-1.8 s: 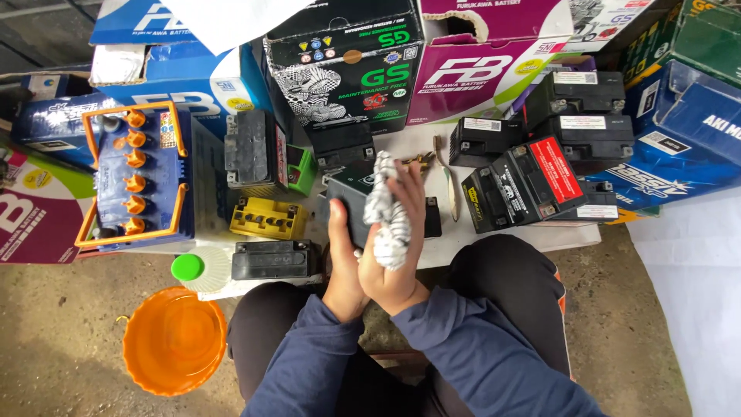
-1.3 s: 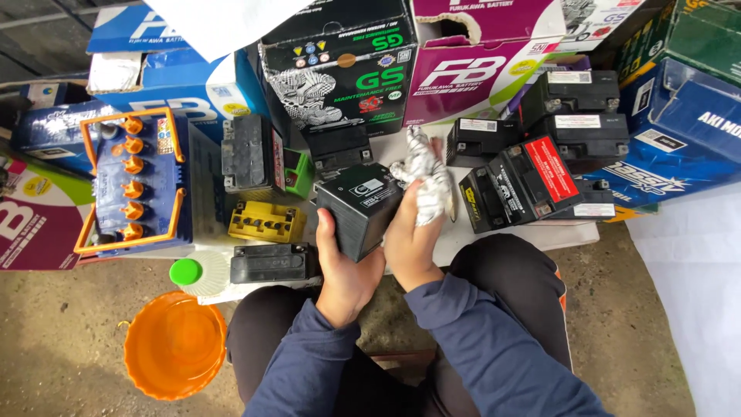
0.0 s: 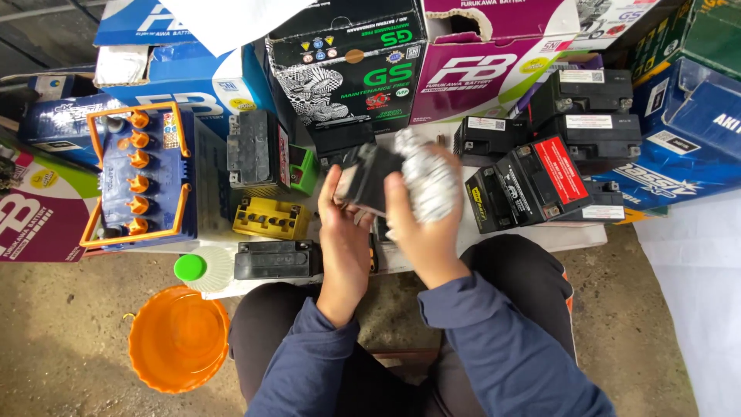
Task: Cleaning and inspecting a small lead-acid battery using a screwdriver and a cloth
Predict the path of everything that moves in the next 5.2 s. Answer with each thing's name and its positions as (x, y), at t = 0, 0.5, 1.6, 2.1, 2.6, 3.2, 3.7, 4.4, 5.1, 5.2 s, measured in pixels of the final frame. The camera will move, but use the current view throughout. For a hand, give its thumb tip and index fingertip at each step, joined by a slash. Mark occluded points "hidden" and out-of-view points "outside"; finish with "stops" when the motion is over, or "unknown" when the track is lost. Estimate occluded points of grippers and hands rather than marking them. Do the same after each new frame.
small black battery with white and red labels: (368, 180) (373, 194) (357, 177) (367, 190) (352, 194) (381, 188) (348, 187) (357, 207) (380, 216) (367, 219)
black and white checkered cloth: (427, 177) (446, 176) (501, 177) (427, 220) (380, 231) (448, 183) (367, 222) (410, 195) (432, 191) (411, 227)
left hand: (339, 200)/(334, 170) (344, 191)/(334, 162) (302, 166)/(349, 171) (323, 172)/(360, 166) (341, 192)/(325, 166) (334, 201)/(339, 161) (317, 200)/(322, 157) (346, 203)/(335, 160) (387, 224)/(354, 159) (370, 219)/(346, 162)
right hand: (397, 175)/(419, 149) (425, 166)/(433, 149) (507, 173)/(521, 139) (417, 216)/(405, 187) (377, 229)/(366, 192) (418, 166)/(426, 162) (355, 224)/(357, 180) (398, 189)/(389, 172) (418, 178)/(413, 148) (405, 210)/(382, 182)

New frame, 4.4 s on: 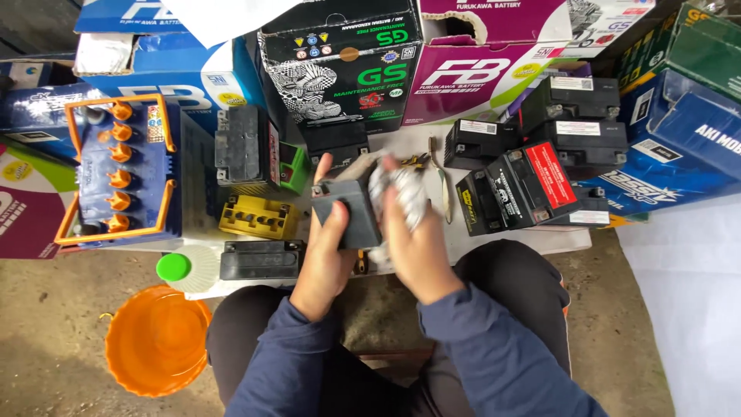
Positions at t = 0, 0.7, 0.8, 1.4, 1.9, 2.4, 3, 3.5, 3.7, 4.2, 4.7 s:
small black battery with white and red labels: (350, 208) (373, 218) (360, 221) (355, 218) (361, 220) (382, 221) (370, 216) (352, 208) (370, 213) (382, 202) (334, 187)
black and white checkered cloth: (403, 197) (426, 194) (405, 230) (393, 239) (410, 215) (434, 179) (424, 176) (391, 212) (421, 181) (433, 186) (406, 202)
left hand: (339, 204)/(327, 159) (380, 226)/(348, 160) (363, 221)/(339, 162) (366, 221)/(341, 163) (375, 231)/(347, 163) (374, 228)/(356, 166) (356, 221)/(347, 169) (344, 204)/(341, 161) (352, 213)/(351, 163) (337, 182)/(339, 158) (294, 185)/(334, 172)
right hand: (391, 191)/(383, 174) (412, 181)/(408, 150) (399, 212)/(377, 183) (386, 231)/(364, 196) (412, 205)/(381, 179) (434, 172)/(421, 144) (420, 175)/(413, 148) (397, 197)/(381, 157) (420, 158)/(414, 146) (447, 165)/(431, 184) (404, 202)/(394, 188)

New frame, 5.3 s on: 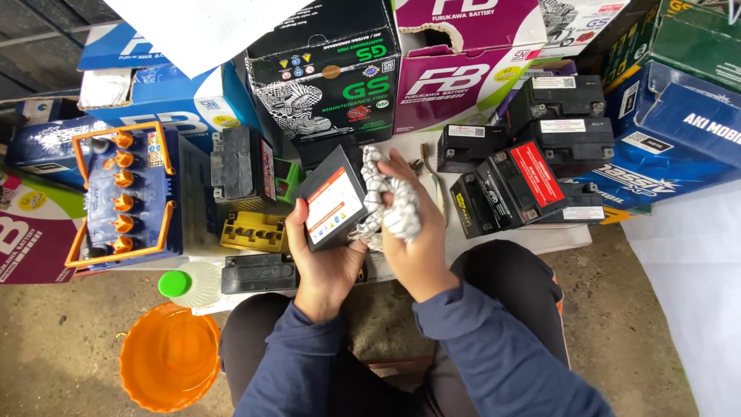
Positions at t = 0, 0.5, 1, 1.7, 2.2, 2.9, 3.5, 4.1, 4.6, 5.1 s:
small black battery with white and red labels: (331, 200) (341, 192) (338, 172) (348, 191) (360, 217) (357, 216) (381, 218) stops
black and white checkered cloth: (388, 203) (386, 205) (352, 217) (394, 179) (418, 180) (423, 220) (452, 152) (401, 125) (397, 123) (391, 114)
left hand: (300, 197)/(337, 187) (312, 201)/(350, 182) (310, 185)/(350, 172) (328, 202)/(367, 188) (346, 232)/(359, 216) (348, 217)/(365, 206) (390, 244)/(358, 204) (380, 255)/(364, 199) (369, 255)/(365, 198) (372, 256)/(370, 198)
right hand: (395, 199)/(385, 161) (383, 200)/(401, 165) (351, 224)/(358, 182) (394, 176)/(408, 146) (406, 166)/(395, 169) (416, 220)/(409, 228) (456, 135)/(463, 126) (405, 116)/(405, 97) (407, 126)/(401, 99) (404, 114)/(401, 89)

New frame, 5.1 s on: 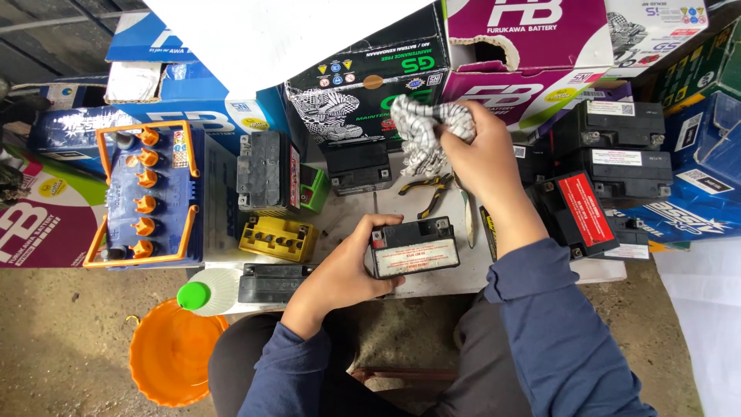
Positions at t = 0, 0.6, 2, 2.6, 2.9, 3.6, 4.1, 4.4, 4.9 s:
black and white checkered cloth: (428, 133) (367, 138) (358, 146) (364, 168) (367, 167) (362, 161) (355, 178) stops
left hand: (397, 287)/(400, 223) (356, 252)/(342, 174) (339, 156)/(318, 112) (362, 186)/(364, 153) (360, 195)/(369, 156) (363, 178)/(356, 145) (356, 256)/(366, 215) (380, 295)/(362, 267) (389, 281)/(366, 267)
right hand: (443, 135)/(441, 107) (389, 145)/(380, 119) (367, 156)/(385, 130) (416, 177)/(413, 150) (449, 188)/(441, 166) (475, 232)/(467, 222) (480, 241)/(474, 236) (476, 252)/(473, 246) (463, 245)/(462, 239)

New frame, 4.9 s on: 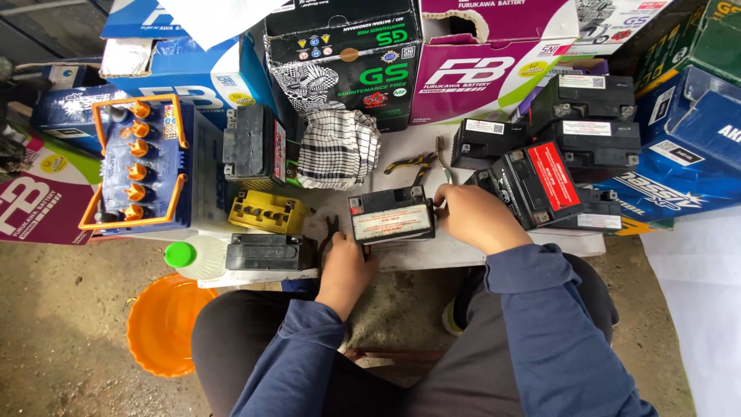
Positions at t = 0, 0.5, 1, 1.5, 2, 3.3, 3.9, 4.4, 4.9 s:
screwdriver with black and orange handle: (365, 248) (350, 244) (289, 254) (444, 237) (549, 182) (431, 188) (433, 174) (502, 225) (492, 260)
left hand: (375, 255)/(353, 242) (357, 255)/(348, 239) (276, 281)/(287, 244) (382, 267)/(377, 200) (386, 251)/(378, 177) (406, 267)/(351, 202) (400, 255)/(352, 166) (413, 249)/(348, 183) (415, 252)/(340, 184)
right hand: (440, 214)/(440, 209) (452, 193)/(445, 168) (414, 234)/(395, 218) (425, 263)/(441, 199) (536, 176)/(547, 166) (419, 194)/(415, 181) (419, 184)/(421, 168) (510, 213)/(538, 210) (503, 257)/(528, 253)

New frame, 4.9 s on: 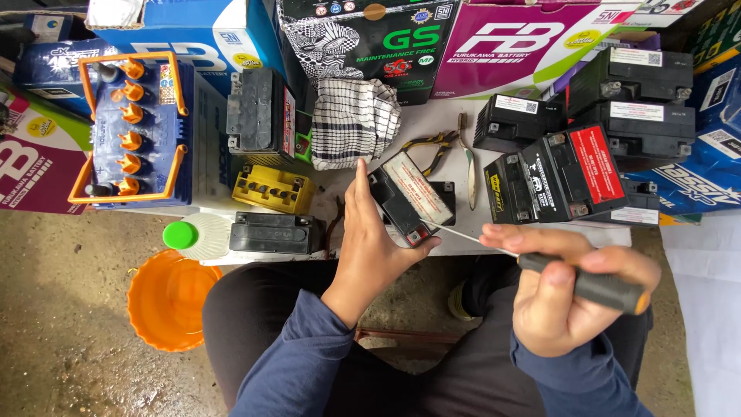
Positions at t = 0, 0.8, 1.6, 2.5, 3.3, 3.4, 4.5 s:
screwdriver with black and orange handle: (544, 266) (531, 325) (553, 339) (561, 329) (522, 182) (521, 174) (436, 105)
left hand: (437, 242)/(359, 164) (431, 242)/(361, 165) (436, 240)/(364, 165) (434, 241)/(364, 166) (415, 248)/(372, 155) (415, 248)/(373, 154) (378, 173)/(390, 145)
right hand: (559, 264)/(591, 262) (538, 337)/(561, 329) (563, 354)/(588, 352) (565, 336)/(596, 336) (519, 182)/(509, 173) (504, 167)/(496, 160) (426, 111)/(432, 106)

